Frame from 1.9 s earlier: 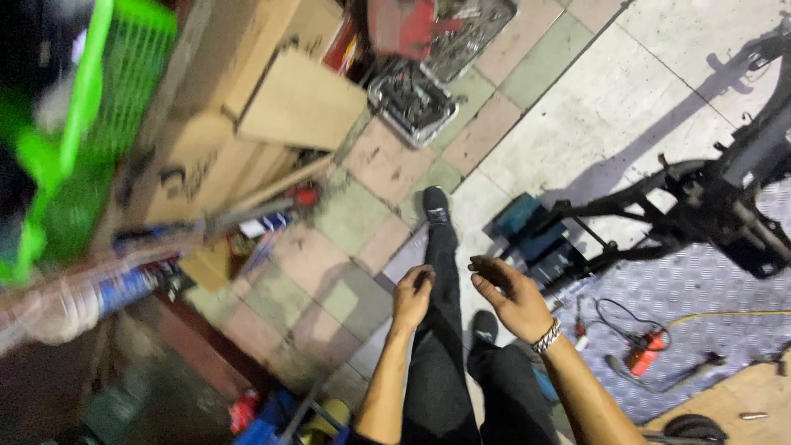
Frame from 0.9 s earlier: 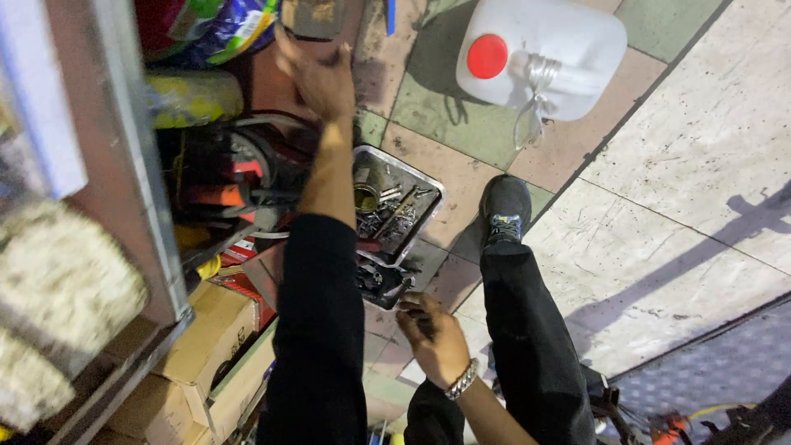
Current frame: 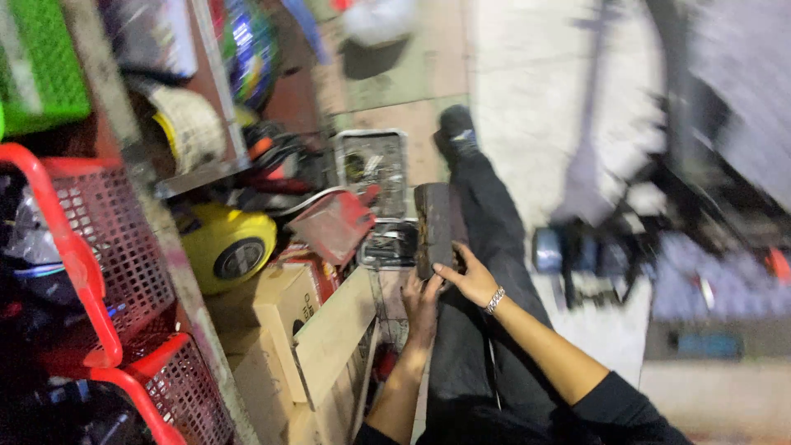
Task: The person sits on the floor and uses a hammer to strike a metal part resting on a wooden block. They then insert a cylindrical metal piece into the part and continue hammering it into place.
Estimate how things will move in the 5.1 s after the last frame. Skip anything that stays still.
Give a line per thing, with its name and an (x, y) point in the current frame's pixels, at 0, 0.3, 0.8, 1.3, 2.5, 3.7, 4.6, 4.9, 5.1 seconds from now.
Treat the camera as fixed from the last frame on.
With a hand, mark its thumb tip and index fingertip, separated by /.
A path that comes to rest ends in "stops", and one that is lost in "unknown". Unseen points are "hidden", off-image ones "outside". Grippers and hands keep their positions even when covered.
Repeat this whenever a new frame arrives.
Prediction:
dark worn wooden block: (435, 229) (550, 404) outside outside outside outside outside outside outside
left hand: (440, 268)/(424, 258) outside/(528, 437) outside outside outside outside outside outside outside
right hand: (431, 265)/(447, 243) outside/(616, 432) outside outside outside outside outside stops

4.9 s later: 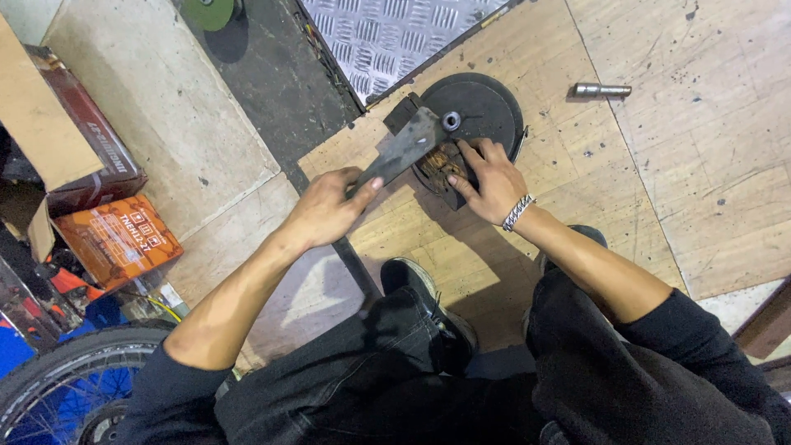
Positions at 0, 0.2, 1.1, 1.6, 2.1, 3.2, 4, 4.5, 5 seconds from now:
dark worn wooden block: (436, 158) (435, 161) (437, 162) (436, 161) (437, 159) (452, 150) (462, 155) (474, 160) (483, 144)
gray metal motorcycle center stand: (383, 169) (386, 169) (399, 158) (399, 156) (400, 156) (413, 196) (453, 229) (458, 228) (443, 229)
left hand: (379, 188)/(366, 210) (380, 177)/(368, 200) (398, 166)/(383, 185) (403, 174)/(386, 194) (403, 165)/(385, 191) (419, 214)/(418, 229) (472, 250)/(474, 253) (484, 248)/(465, 252) (459, 253)/(462, 241)
right hand: (451, 178)/(460, 146) (453, 181)/(460, 148) (451, 183)/(460, 150) (451, 182)/(460, 149) (451, 182)/(460, 151) (482, 185)/(477, 122) (504, 182)/(490, 128) (509, 180)/(488, 133) (512, 151)/(494, 109)

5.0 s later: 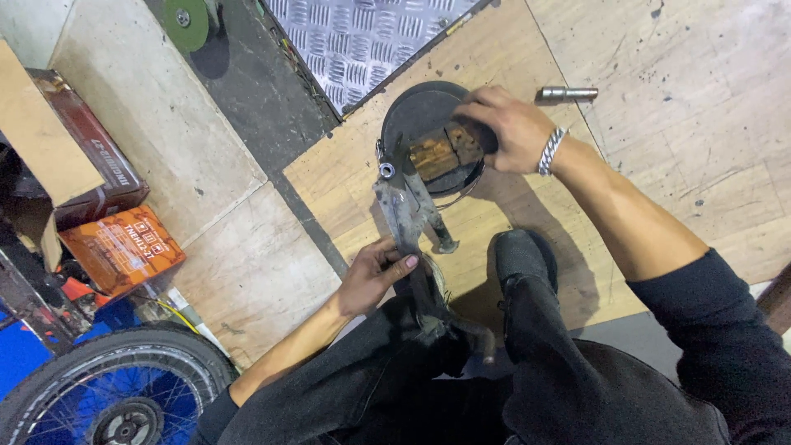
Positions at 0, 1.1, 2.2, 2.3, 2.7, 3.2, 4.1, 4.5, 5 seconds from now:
dark worn wooden block: (445, 148) (443, 188) (432, 186) (434, 190) (426, 183) (426, 183) (412, 174) (417, 172) (432, 171)
gray metal motorcycle center stand: (407, 235) (415, 249) (416, 256) (417, 258) (408, 251) (402, 248) (338, 231) (355, 192) (394, 173)
left hand: (416, 260)/(422, 248) (423, 278)/(424, 272) (426, 283)/(428, 274) (428, 279)/(429, 271) (411, 273)/(418, 266) (406, 267)/(415, 263) (350, 245)/(342, 259) (367, 199)/(343, 219) (410, 189)/(380, 183)
right hand: (476, 154)/(455, 113) (481, 206)/(459, 157) (478, 210)/(459, 158) (480, 213)/(462, 162) (468, 196)/(464, 143) (573, 110)/(584, 90) (448, 167)/(453, 141) (441, 166)/(446, 147) (437, 166)/(451, 153)

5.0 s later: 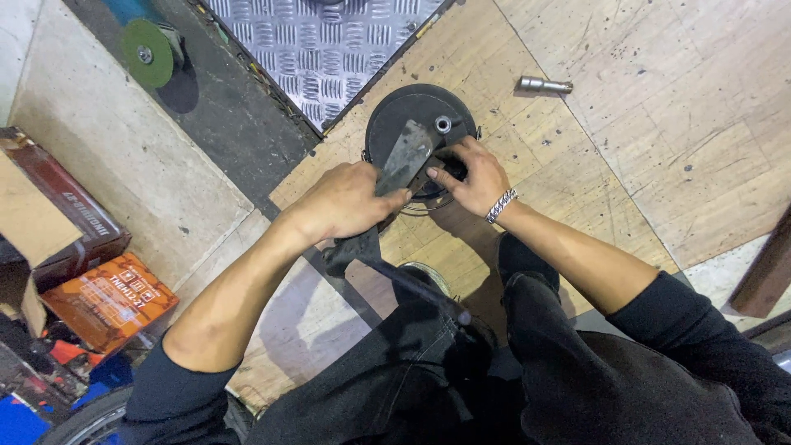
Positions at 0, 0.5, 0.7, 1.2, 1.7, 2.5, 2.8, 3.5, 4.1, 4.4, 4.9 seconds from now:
dark worn wooden block: (424, 177) (415, 177) (417, 177) (423, 170) (409, 170) (400, 169) (398, 156) (365, 134) (393, 112) (399, 109) (398, 107)
gray metal motorcycle center stand: (391, 183) (379, 185) (379, 183) (380, 172) (352, 168) (343, 184) (350, 185) (378, 176) (388, 149) stops
left hand: (410, 197)/(377, 195) (387, 188)/(360, 199) (394, 192)/(364, 210) (390, 179)/(369, 197) (358, 168)/(350, 187) (334, 185)/(342, 220) (351, 186)/(365, 220) (380, 170)/(382, 200) (390, 138)/(389, 176) (384, 139)/(383, 182) (385, 143)/(375, 187)
right hand: (429, 171)/(439, 157) (429, 172)/(443, 161) (430, 173)/(441, 160) (429, 167)/(446, 151) (422, 159)/(432, 144) (422, 164)/(435, 156) (425, 166)/(431, 147) (430, 181)/(425, 125) (431, 163)/(454, 113) (435, 172)/(451, 119) (432, 172)/(446, 125)

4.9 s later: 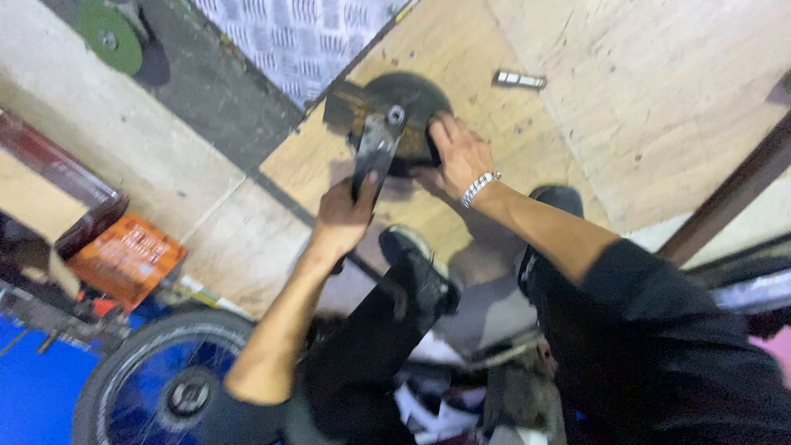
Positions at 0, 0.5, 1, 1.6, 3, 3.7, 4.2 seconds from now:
gray metal motorcycle center stand: (371, 163) (371, 180) (376, 172) (374, 171) (376, 206) (385, 184) (385, 184)
cylindrical steel socket: (519, 80) (467, 85) (391, 137) (394, 139) (403, 143) stops
heavy hammer with brown handle: (735, 185) (735, 185) (735, 185) (735, 185) (735, 185) (735, 185) (773, 149)
left hand: (373, 168)/(365, 196) (388, 192)/(360, 187) (387, 183)/(373, 173) (384, 180)/(377, 181) (417, 149)/(401, 105) (406, 143)/(395, 107) (413, 150)/(396, 120)
right hand: (416, 172)/(429, 128) (459, 99)/(469, 76) (391, 133)/(387, 106) (394, 134)/(390, 111) (409, 145)/(394, 123) (415, 140)/(403, 106) (756, 139)/(765, 157)

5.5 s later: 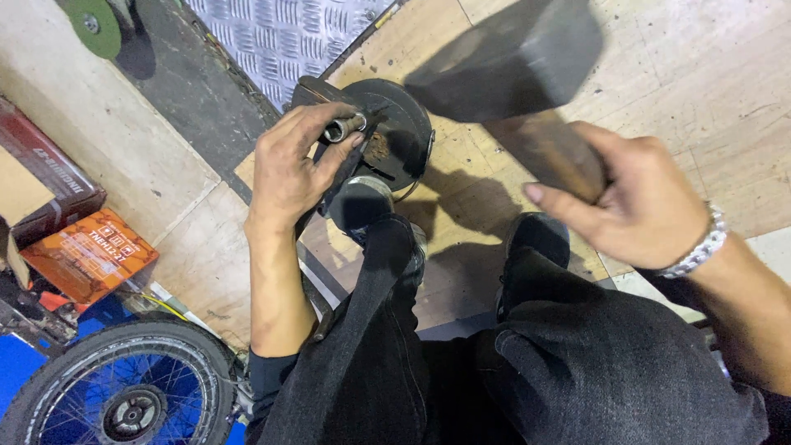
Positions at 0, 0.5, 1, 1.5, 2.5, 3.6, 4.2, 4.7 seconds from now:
cylindrical steel socket: (344, 127) (340, 129) (340, 128) (339, 131) hidden (342, 129) (312, 108) (339, 121)
heavy hammer with brown handle: (538, 133) (534, 121) (506, 100) (441, 110) (395, 147) (455, 153) (499, 141) (478, 139)
left hand: (362, 137)/(351, 112) (361, 138)/(345, 111) (357, 137)/(338, 110) (356, 134)/(336, 130) (347, 139)/(342, 110) (367, 136)/(355, 114) (337, 117)/(327, 103) (357, 130)/(347, 105)
right hand: (531, 198)/(536, 145) (538, 197)/(564, 112) (540, 200)/(539, 101) (468, 180)/(457, 102) (422, 194)/(429, 147) (426, 213)/(434, 169) (499, 174)/(522, 120) (479, 182)/(516, 157)

